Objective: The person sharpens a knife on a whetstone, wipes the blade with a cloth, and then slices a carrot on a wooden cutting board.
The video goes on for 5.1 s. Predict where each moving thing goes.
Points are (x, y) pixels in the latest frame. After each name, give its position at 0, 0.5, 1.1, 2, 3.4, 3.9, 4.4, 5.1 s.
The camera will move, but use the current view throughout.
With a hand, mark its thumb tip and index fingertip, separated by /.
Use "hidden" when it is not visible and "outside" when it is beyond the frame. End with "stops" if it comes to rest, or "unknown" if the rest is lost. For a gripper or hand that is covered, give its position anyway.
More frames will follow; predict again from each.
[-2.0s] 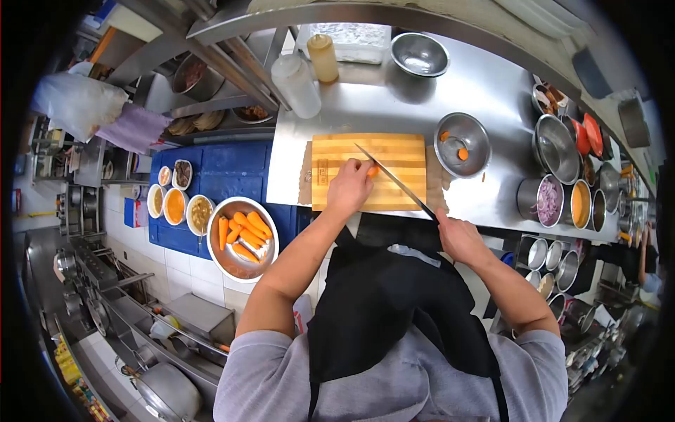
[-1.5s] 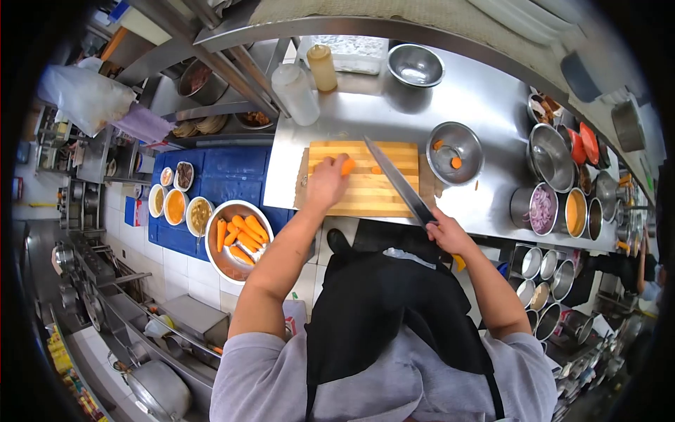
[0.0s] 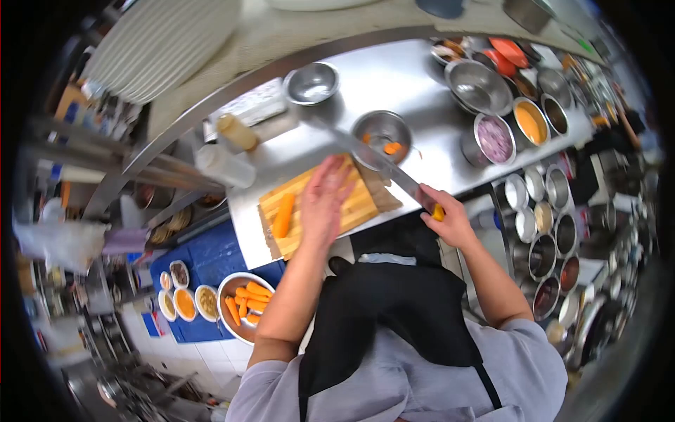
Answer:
yellow-handled chef's knife: (388, 169) (446, 197) (357, 278) (174, 378) (128, 388) (148, 392) (154, 391) (138, 393)
left hand: (330, 177)/(329, 157) (272, 216)/(277, 207) (288, 371)/(285, 364) outside unknown
right hand: (427, 216)/(425, 187) (438, 220)/(438, 222) (380, 292)/(380, 288) (192, 381)/(185, 374) (135, 392)/(134, 387) (150, 391)/(144, 385) (156, 387)/(152, 388) (142, 394)/(134, 389)

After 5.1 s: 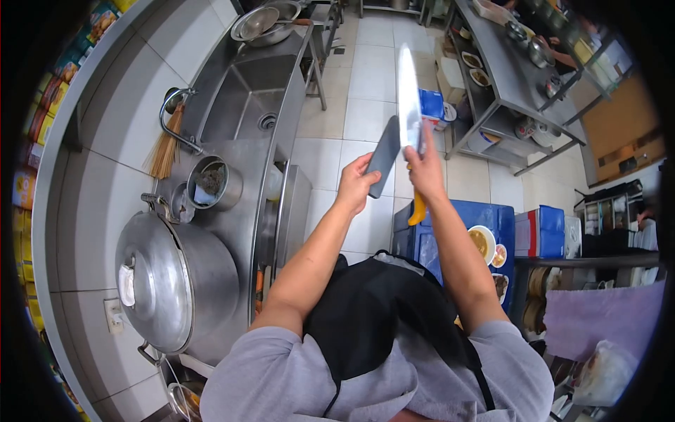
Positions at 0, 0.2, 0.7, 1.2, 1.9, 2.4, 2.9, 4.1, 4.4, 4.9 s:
yellow-handled chef's knife: (411, 127) (437, 103) (347, 132) (357, 145) (443, 239) (416, 204) (412, 214) (418, 124) (355, 134) (346, 145)
gray rectangular whetstone: (384, 156) (364, 151) (370, 151) (379, 165) (331, 123) (372, 150) (370, 150) (378, 156) (373, 153) (372, 156)
left hand: (379, 175)/(377, 154) (361, 168)/(359, 151) (365, 170)/(366, 149) (372, 183)/(373, 161) (335, 144)/(329, 124) (357, 168)/(362, 145) (352, 170)/(360, 148) (370, 175)/(371, 152) (367, 172)/(367, 151) (366, 178)/(367, 156)
right hand: (407, 147)/(423, 124) (426, 144)/(437, 120) (377, 161)/(373, 140) (384, 178)/(380, 157) (451, 267)/(453, 250) (429, 232)/(428, 234) (428, 242)/(425, 245) (415, 156)/(411, 152) (386, 166)/(385, 144) (374, 174)/(372, 153)

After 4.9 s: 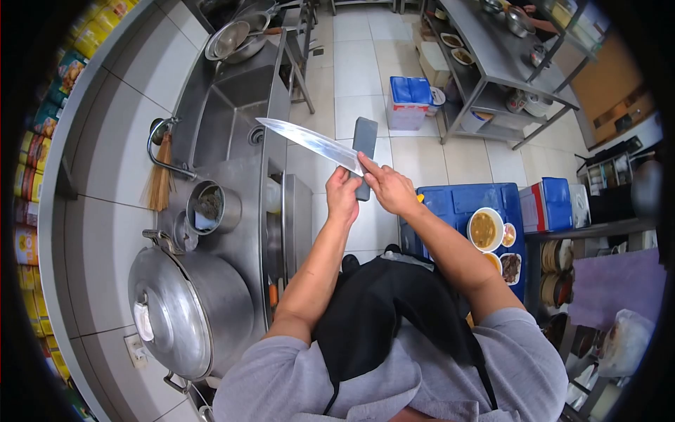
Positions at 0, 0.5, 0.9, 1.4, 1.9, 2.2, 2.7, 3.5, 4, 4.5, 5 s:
yellow-handled chef's knife: (334, 151) (397, 188) (456, 220) (410, 209) (407, 217) (391, 183) (396, 135) (345, 163) (434, 229) (416, 211) (404, 218)
gray rectangular whetstone: (363, 158) (344, 144) (322, 131) (355, 143) (358, 146) (361, 150) (365, 169) (365, 169) (299, 137) (354, 154) (355, 154)
left hand: (360, 181)/(358, 159) (342, 161)/(332, 143) (321, 150)/(311, 131) (341, 166)/(344, 142) (344, 170)/(348, 146) (352, 173)/(354, 149) (362, 187)/(360, 166) (360, 186)/(360, 168) (308, 152)/(297, 140) (339, 174)/(342, 152) (342, 175)/(346, 153)
right hand: (368, 176)/(362, 155) (422, 219)/(421, 201) (458, 250)/(459, 239) (431, 235)/(427, 242) (425, 240)/(424, 248) (404, 209)/(404, 220) (402, 160)/(396, 163) (376, 186)/(370, 169) (446, 254)/(447, 238) (434, 239)/(428, 244) (423, 242)/(418, 247)

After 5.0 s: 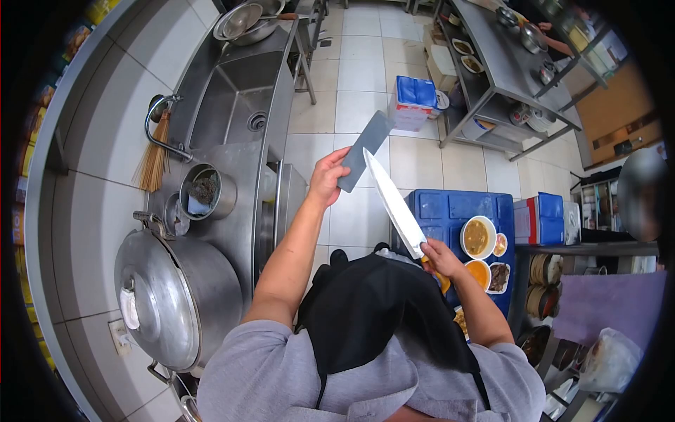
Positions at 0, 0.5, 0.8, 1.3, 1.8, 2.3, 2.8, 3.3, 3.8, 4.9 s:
yellow-handled chef's knife: (404, 219) (389, 172) (389, 139) (345, 146) (367, 166) (459, 231) (414, 223) (406, 203) (401, 134) (385, 171)
gray rectangular whetstone: (363, 151) (370, 148) (381, 163) (366, 155) (365, 161) (320, 131) (372, 150) (377, 147) (394, 160) (365, 153)
left hand: (348, 170)/(353, 149) (360, 171)/(362, 145) (371, 184)/(372, 160) (363, 175)/(362, 155) (361, 178)/(358, 158) (314, 153)/(310, 131) (352, 169)/(360, 146) (361, 168)/(368, 145) (385, 181)/(387, 158) (360, 171)/(358, 152)
right hand: (421, 245)/(415, 250) (400, 198)/(397, 207) (395, 161)/(392, 170) (378, 175)/(372, 157) (398, 201)/(392, 185) (459, 264)/(459, 256) (434, 251)/(431, 256) (423, 229)/(418, 236) (407, 156)/(402, 165) (413, 203)/(410, 186)

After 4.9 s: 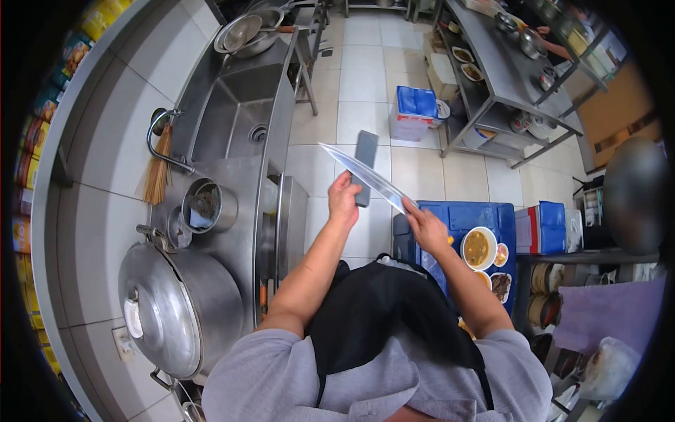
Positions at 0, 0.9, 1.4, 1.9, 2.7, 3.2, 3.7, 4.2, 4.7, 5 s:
yellow-handled chef's knife: (382, 187) (452, 221) (426, 177) (413, 203) (464, 365) outside outside outside (576, 361) (559, 362)
gray rectangular whetstone: (363, 169) (80, 39) (85, 43) (85, 43) hidden hidden hidden hidden hidden hidden
lavender cloth towel: (605, 314) (605, 314) (605, 314) (605, 314) (605, 314) (605, 314) (635, 304) (590, 306) (602, 328) (604, 327)
right hand: (410, 219)/(407, 201) (452, 254)/(454, 237) (444, 214)/(428, 219) (435, 246)/(426, 259) (450, 386)/(439, 388) outside outside outside (541, 389)/(558, 385) (529, 387)/(546, 384)

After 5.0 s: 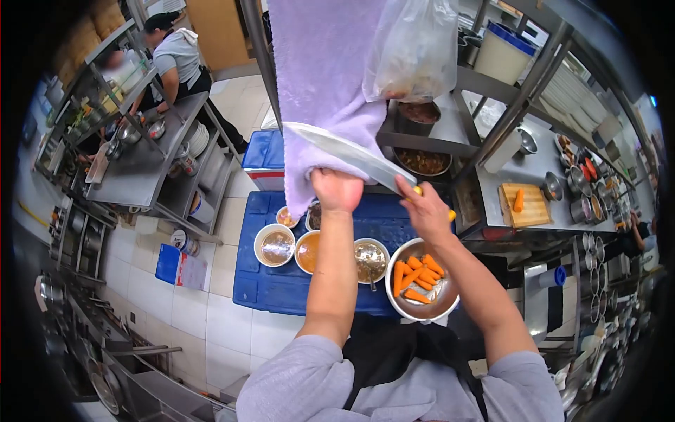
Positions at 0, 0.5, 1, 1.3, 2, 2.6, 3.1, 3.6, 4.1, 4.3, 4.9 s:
yellow-handled chef's knife: (369, 164) (450, 167) (379, 151) (418, 185) (510, 243) (570, 293) (570, 319) (574, 316) (584, 269) (586, 263) (590, 265)
lavender cloth towel: (325, 93) (338, 79) (329, 82) (324, 69) (315, 63) (315, 63) (315, 63) hidden hidden hidden hidden
left hand: (313, 155)/(328, 132) (327, 150)/(351, 126) (329, 150)/(357, 129) (329, 143)/(358, 121) (471, 246)/(467, 236) (553, 278)/(553, 278) (569, 296)/(565, 300) (583, 296)/(579, 293) (586, 253)/(579, 251) (588, 243)/(584, 241) (594, 245)/(588, 240)
right hand: (406, 204)/(401, 179) (462, 214)/(456, 209) (402, 175)/(403, 182) (441, 210)/(441, 217) (515, 295)/(520, 278) (562, 317)/(564, 309) (562, 336)/(563, 332) (565, 336)/(566, 333) (582, 295)/(584, 288) (586, 285)/(588, 276) (590, 283)/(593, 268)

